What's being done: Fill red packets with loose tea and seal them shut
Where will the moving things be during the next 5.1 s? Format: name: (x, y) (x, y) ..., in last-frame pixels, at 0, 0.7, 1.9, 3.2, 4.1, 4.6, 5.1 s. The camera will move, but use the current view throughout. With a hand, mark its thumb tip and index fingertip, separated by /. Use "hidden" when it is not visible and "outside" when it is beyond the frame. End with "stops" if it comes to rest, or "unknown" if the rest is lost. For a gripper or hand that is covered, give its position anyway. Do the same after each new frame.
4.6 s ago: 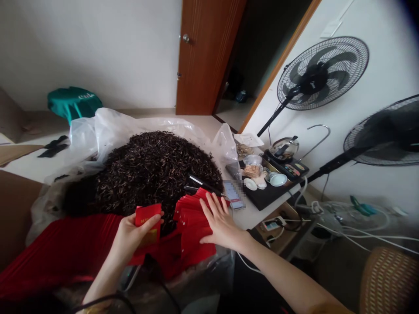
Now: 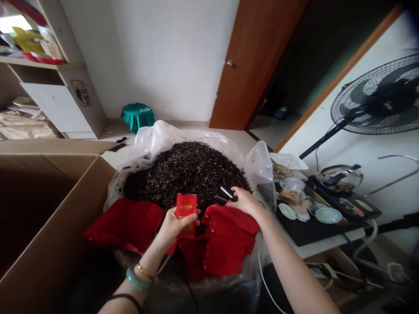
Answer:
red packet with gold label: (187, 214) (181, 212) (190, 217) (180, 224) (187, 230) hidden hidden
black handheld heat sealer: (227, 195) (215, 177) (196, 199) (215, 190) (216, 194) stops
left hand: (200, 214)/(197, 209) (193, 210)/(191, 207) (202, 216)/(198, 217) (177, 198)/(179, 207) (184, 202)/(186, 218) unknown
right hand: (227, 201)/(228, 190) (217, 186)/(215, 170) (196, 206)/(195, 202) (215, 195)/(214, 187) (188, 205)/(190, 210) (217, 182)/(212, 175) (223, 191)/(219, 187)

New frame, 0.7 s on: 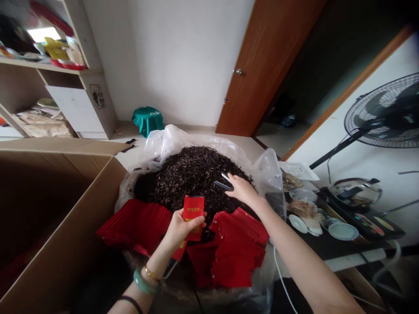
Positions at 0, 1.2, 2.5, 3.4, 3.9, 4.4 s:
red packet with gold label: (193, 217) (201, 223) (192, 230) (199, 237) hidden hidden
black handheld heat sealer: (225, 183) (208, 205) (224, 197) (225, 201) stops
left hand: (207, 217)/(203, 213) (214, 223)/(209, 223) (190, 203)/(191, 212) (198, 207)/(198, 224) unknown
right hand: (227, 192)/(225, 176) (207, 212)/(206, 208) (224, 202)/(223, 193) (200, 211)/(202, 216) (231, 189)/(225, 182) (235, 199)/(230, 194)

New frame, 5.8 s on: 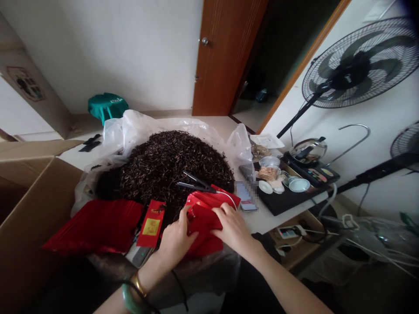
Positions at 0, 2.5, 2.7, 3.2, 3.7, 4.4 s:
thick stack of red packets: (205, 218) (211, 203) stops
left hand: (192, 232)/(188, 207) (234, 210)/(232, 199) (222, 212)/(220, 203) (217, 213)/(215, 206) (204, 214)/(203, 211) (195, 215)/(195, 212)

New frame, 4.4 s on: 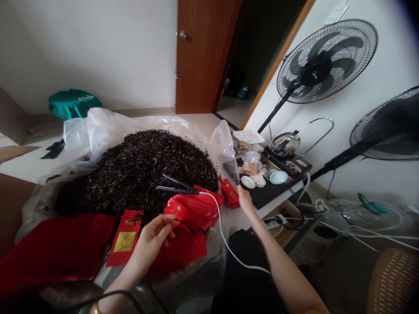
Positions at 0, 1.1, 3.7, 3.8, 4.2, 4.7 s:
thick stack of red packets: (192, 210) (185, 211) (205, 208) stops
small bunch of red packets: (230, 194) (230, 194) (229, 185) (236, 177) (198, 191) (187, 184)
red packet with gold label: hidden hidden (228, 181) (236, 173) (198, 185) (184, 182)
left hand: (173, 224)/(175, 220) (152, 226)/(159, 217) (161, 224)/(164, 216) (161, 223)/(163, 216) (182, 209)/(179, 197) (189, 204)/(184, 193)

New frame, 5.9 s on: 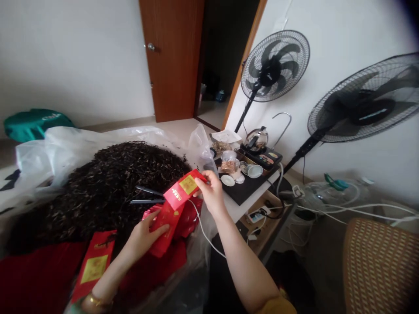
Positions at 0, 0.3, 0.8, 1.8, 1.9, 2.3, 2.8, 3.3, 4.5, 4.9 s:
black handheld heat sealer: (149, 196) (149, 196) (149, 196) (149, 196) (149, 196) (149, 196) (149, 196) (149, 196) (165, 166) (172, 184)
small bunch of red packets: (164, 230) (164, 227) (158, 231) (142, 242) stops
red packet with gold label: (184, 189) (169, 190) (96, 241) (111, 228) (115, 224) (110, 227) (115, 230) (117, 230) (101, 226) (104, 226)
left hand: (169, 222)/(163, 211) (156, 229)/(153, 211) (101, 240)/(102, 255) (113, 231)/(104, 211) (111, 232)/(110, 213) (107, 231)/(101, 216) (111, 236)/(116, 218) (122, 242)/(125, 222) (103, 228)/(91, 215) (107, 229)/(95, 216)
right hand: (195, 178)/(198, 176) (180, 189)/(184, 184) (105, 234)/(74, 223) (110, 221)/(110, 223) (103, 232)/(105, 232) (100, 236)/(101, 231) (100, 237)/(103, 238) (97, 235)/(97, 246) (171, 176)/(172, 157) (182, 191)/(177, 180)

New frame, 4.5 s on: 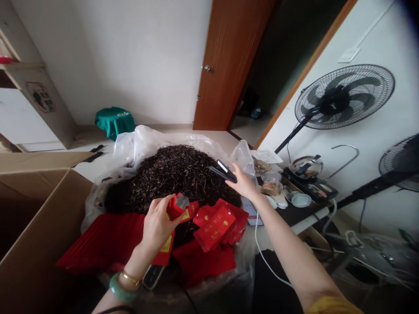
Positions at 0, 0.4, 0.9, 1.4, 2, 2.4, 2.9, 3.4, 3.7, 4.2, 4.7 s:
black handheld heat sealer: (224, 172) (224, 189) (222, 189) (222, 189) (222, 189) (222, 189) (222, 189) (222, 189) (222, 189) (222, 189) hidden
red packet with gold label: (179, 208) (181, 209) (181, 209) (175, 206) (169, 202) (170, 201) (169, 200) (169, 204) (167, 203) (168, 200) (165, 200)
pinch of dark tea leaves: hidden hidden hidden (191, 180) (176, 181) (171, 188) hidden hidden hidden hidden hidden
pinch of dark tea leaves: hidden hidden hidden hidden hidden hidden hidden (182, 190) (190, 178) (172, 188) hidden
left hand: (179, 210)/(174, 197) (183, 212)/(176, 199) (183, 212)/(176, 200) (176, 209)/(168, 195) (174, 202)/(162, 190) (173, 204)/(162, 191) (173, 203)/(162, 192) (173, 204)/(165, 195) (171, 202)/(163, 195) (171, 203)/(162, 193) (171, 200)/(151, 181)
right hand: (226, 182)/(229, 166) (230, 197)/(227, 186) (200, 197)/(187, 182) (190, 186)/(186, 179) (172, 191)/(167, 179) (173, 191)/(163, 189) (171, 189)/(167, 192) (185, 198)/(180, 190) (185, 185)/(181, 181) (169, 194)/(164, 191) (178, 180)/(175, 176)

